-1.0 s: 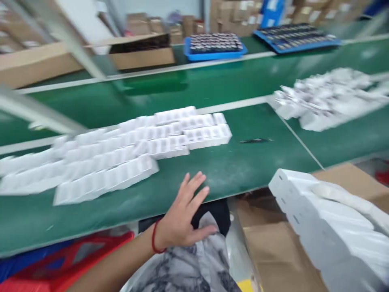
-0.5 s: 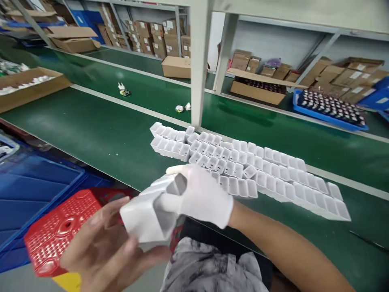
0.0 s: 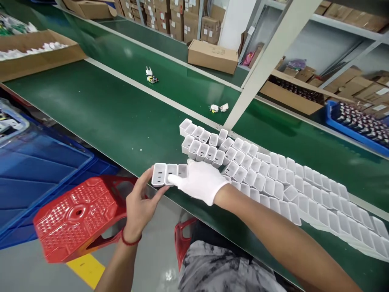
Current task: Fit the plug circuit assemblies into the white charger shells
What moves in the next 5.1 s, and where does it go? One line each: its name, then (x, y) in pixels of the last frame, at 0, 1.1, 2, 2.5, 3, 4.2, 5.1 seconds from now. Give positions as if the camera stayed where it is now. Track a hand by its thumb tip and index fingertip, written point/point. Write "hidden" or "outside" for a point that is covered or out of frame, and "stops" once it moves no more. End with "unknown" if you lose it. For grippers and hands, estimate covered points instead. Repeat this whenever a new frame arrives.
row of white charger shells: (179, 174) (185, 169) stops
white charger shell: hidden (288, 212) (302, 248) (304, 250) (327, 260) (314, 258) (322, 261)
plug circuit assembly: (218, 108) (218, 108) (218, 108) (277, 129) outside hidden (344, 260)
left hand: (167, 185)/(152, 168) (274, 251)/(286, 246) (298, 262)/(303, 232) (295, 260)/(298, 229) (323, 269)/(327, 246) (311, 261)/(321, 248) (314, 264)/(322, 251)
right hand: (171, 176)/(186, 172) (295, 224)/(285, 215) (265, 133)/(264, 119) (273, 138)/(274, 128) outside (351, 264)/(338, 254) (337, 269)/(325, 254)

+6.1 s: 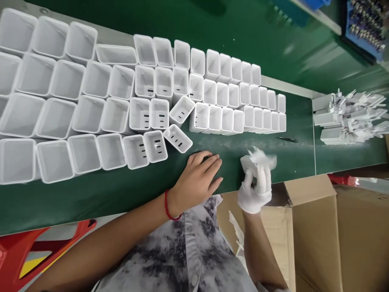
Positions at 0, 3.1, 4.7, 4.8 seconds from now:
white charger shell: (178, 138) (209, 159) (221, 165) (221, 165)
plug circuit assembly: hidden outside hidden (244, 162)
left hand: (221, 177)/(223, 163) (202, 173)/(207, 171) (227, 180)/(228, 152) (227, 178)/(228, 154)
right hand: (244, 174)/(254, 163) outside unknown

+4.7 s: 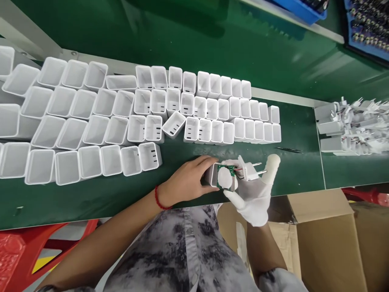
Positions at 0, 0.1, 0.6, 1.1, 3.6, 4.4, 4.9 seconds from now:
white charger shell: (213, 175) (213, 175) (213, 175) (213, 176) (244, 177) (229, 179) (228, 176)
plug circuit assembly: hidden (233, 173) (230, 172) (228, 171) (258, 172) (221, 173) (220, 170)
left hand: (220, 191)/(221, 162) (219, 188)/(220, 164) (221, 188)/(222, 165) (219, 188)/(222, 164) (209, 179)/(215, 160) (222, 182)/(225, 164) (221, 177)/(223, 169)

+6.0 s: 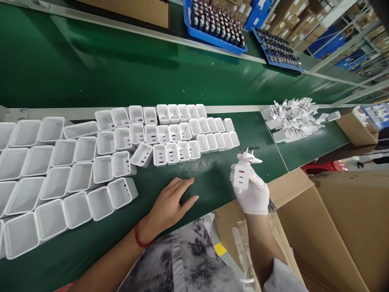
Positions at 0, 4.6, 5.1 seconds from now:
white charger shell: (142, 155) (156, 227) (164, 216)
left hand: (194, 196)/(195, 182) (158, 242)/(152, 206) unknown
right hand: (246, 169)/(236, 156) (220, 104)/(220, 87) unknown

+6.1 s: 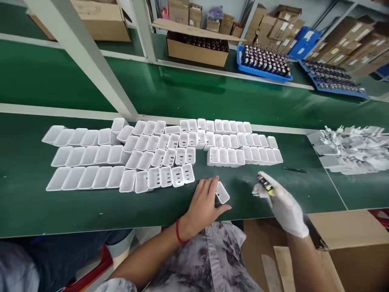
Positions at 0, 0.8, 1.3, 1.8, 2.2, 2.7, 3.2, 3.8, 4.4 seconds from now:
white charger shell: (222, 193) (227, 201) (227, 194) stops
plug circuit assembly: (264, 187) (255, 192) (249, 195) (235, 194) (232, 194) (234, 192) (243, 189) (234, 189) (233, 189)
left hand: (228, 206)/(221, 176) (232, 211)/(222, 198) (228, 206)/(227, 184) stops

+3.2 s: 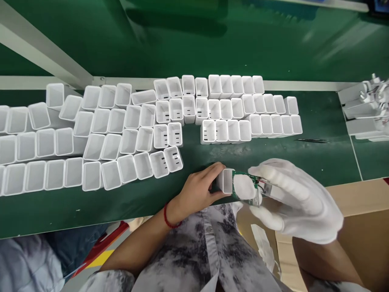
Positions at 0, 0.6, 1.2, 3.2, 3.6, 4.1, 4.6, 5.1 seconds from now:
white charger shell: (225, 181) (226, 182) (227, 182) (218, 179) (223, 179) (247, 173) (264, 168) (268, 170)
plug circuit assembly: (247, 187) (233, 180) (232, 180) (224, 170) (232, 171) (265, 163) (279, 161) (279, 161)
left hand: (228, 191)/(227, 170) (231, 192)/(228, 171) (227, 193)/(228, 171) (207, 188)/(213, 172) (213, 196)/(221, 173) (209, 202)/(214, 178) (205, 201)/(212, 182) (206, 200)/(212, 181)
right hand: (247, 198)/(251, 170) (239, 192)/(237, 165) (236, 190)/(234, 167) (216, 186)/(214, 178) (227, 186)/(221, 176) (244, 173)/(247, 165) (273, 177)/(289, 165) (277, 177)/(292, 167)

